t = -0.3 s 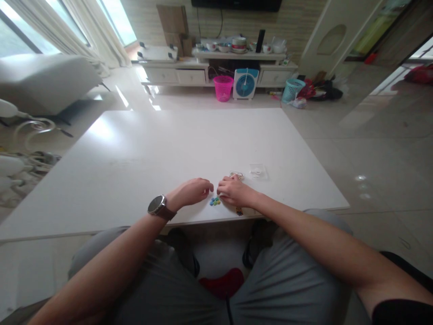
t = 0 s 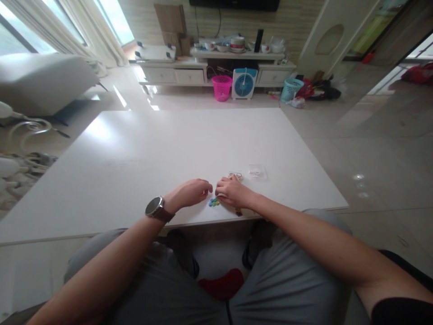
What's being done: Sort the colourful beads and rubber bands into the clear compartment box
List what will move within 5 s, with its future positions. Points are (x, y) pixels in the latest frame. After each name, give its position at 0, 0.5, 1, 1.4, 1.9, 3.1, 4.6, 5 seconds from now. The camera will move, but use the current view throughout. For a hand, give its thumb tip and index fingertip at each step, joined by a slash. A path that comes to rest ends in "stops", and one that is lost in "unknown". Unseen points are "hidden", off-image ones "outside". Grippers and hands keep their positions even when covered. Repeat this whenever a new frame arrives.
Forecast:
left hand: (205, 193)/(211, 196) (206, 193)/(211, 196) (206, 194)/(211, 196) (205, 193)/(211, 196) (195, 182)/(200, 182) (189, 191)/(197, 185) (195, 180)/(197, 181) (195, 182)/(198, 182)

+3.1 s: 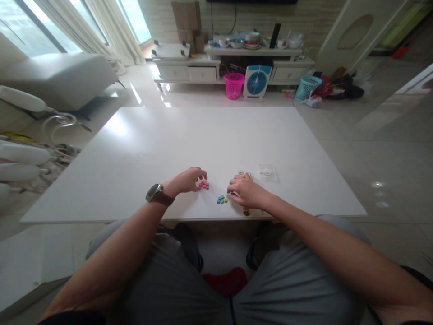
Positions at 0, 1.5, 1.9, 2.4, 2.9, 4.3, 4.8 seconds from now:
left hand: (198, 187)/(206, 182) (204, 177)/(206, 178) (204, 179)/(207, 179) (219, 180)/(219, 178) (212, 178)/(216, 175) (206, 182)/(209, 182) (203, 183)/(207, 181)
right hand: (231, 194)/(231, 197) (232, 194)/(231, 197) (231, 194)/(231, 197) (227, 191)/(223, 185) (229, 191)/(227, 193) (230, 196)/(230, 199) (230, 195)/(231, 197)

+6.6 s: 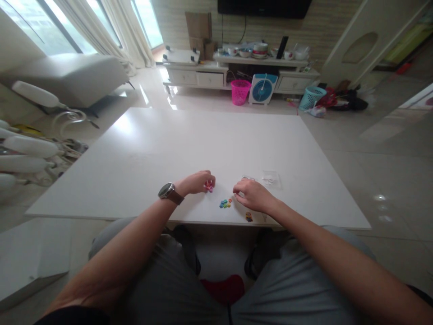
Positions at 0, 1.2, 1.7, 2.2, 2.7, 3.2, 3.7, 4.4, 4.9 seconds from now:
left hand: (206, 189)/(212, 189) (210, 190)/(212, 188) (225, 211)/(233, 204) (229, 205)/(231, 207) (231, 204)/(230, 205) (226, 210)/(236, 205) (227, 209)/(235, 205) (231, 208)/(235, 203) (233, 206)/(234, 207)
right hand: (236, 195)/(236, 197) (253, 183)/(251, 183) (251, 184)/(248, 184) (250, 185)/(248, 186) (249, 187)/(247, 187) (249, 187)/(247, 187) (249, 188)/(247, 187) (249, 188)/(248, 188) (253, 183)/(253, 184)

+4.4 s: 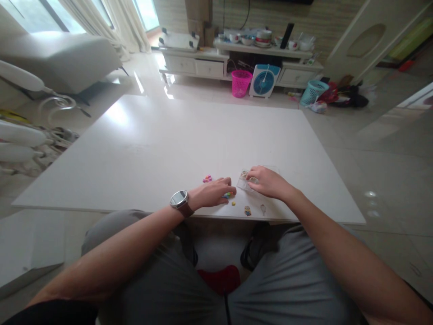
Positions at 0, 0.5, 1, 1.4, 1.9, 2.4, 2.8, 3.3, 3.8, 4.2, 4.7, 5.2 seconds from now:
blue, green and yellow beads: (228, 195) (230, 197) (231, 199) (218, 188) (204, 179) (201, 178) stops
pink and purple beads: (207, 179) (207, 179) (207, 179) (207, 179) (207, 179) (207, 179) (192, 171) (194, 168) (191, 171) (188, 173) stops
bunch of thin rubber bands: (247, 176) (247, 176) (247, 176) (247, 176) (247, 176) (247, 176) (247, 176) (247, 176) (249, 175) (250, 175) (237, 176) (234, 171)
left hand: (230, 202)/(235, 198) (233, 201)/(233, 201) (234, 203)/(236, 205) (220, 192)/(222, 193) (204, 183)/(208, 183) (192, 181)/(202, 173) (189, 176)/(193, 176) (190, 174)/(194, 168) (203, 169)/(204, 166) (226, 170)/(225, 170) (239, 178)/(239, 173) (235, 171)/(232, 171)
right hand: (249, 183)/(247, 183) (253, 178)/(253, 179) (253, 178)/(252, 179) (253, 179)/(252, 180) (254, 180)/(253, 180) (254, 181)/(253, 181) (254, 181)/(252, 181) (253, 180)/(250, 177) (251, 180)/(247, 183) (251, 175)/(248, 177) (239, 180)/(232, 180) (240, 180)/(233, 176)

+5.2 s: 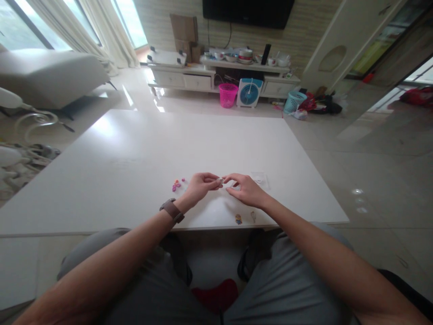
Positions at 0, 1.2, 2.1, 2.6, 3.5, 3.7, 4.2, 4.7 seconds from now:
bunch of thin rubber bands: (222, 180) (215, 172) stops
yellow rubber band: hidden hidden hidden (228, 187) (204, 173) stops
left hand: (223, 180)/(221, 180) (211, 179)/(216, 176) (214, 187)/(218, 185) (232, 188)/(231, 185) (202, 168)/(209, 165) (199, 171)/(207, 170) (198, 176)/(204, 175) (220, 186)/(220, 183)
right hand: (229, 188)/(221, 185) (244, 185)/(241, 184) (241, 186)/(238, 186) (231, 188)/(227, 189) (241, 182)/(239, 180) (242, 185)/(240, 183) (241, 191)/(238, 194) (235, 189)/(226, 184)

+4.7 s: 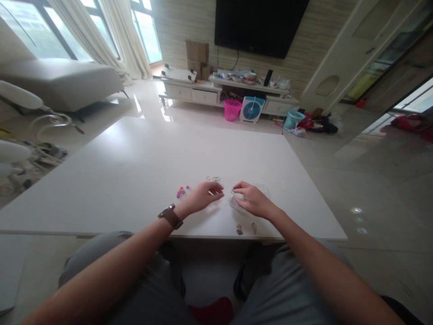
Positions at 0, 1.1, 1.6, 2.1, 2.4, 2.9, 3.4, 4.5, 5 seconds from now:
left hand: (223, 195)/(223, 193) (205, 181)/(211, 183) (205, 190)/(212, 190) (210, 191)/(215, 191) (222, 196)/(223, 193) (228, 197)/(228, 195) (208, 181)/(209, 180) (209, 187)/(214, 187) (224, 193)/(225, 189)
right hand: (237, 200)/(229, 195) (250, 186)/(243, 182) (253, 199)/(246, 201) (251, 199)/(243, 200) (249, 197)/(238, 198) (231, 200)/(222, 197) (233, 195)/(229, 191) unknown

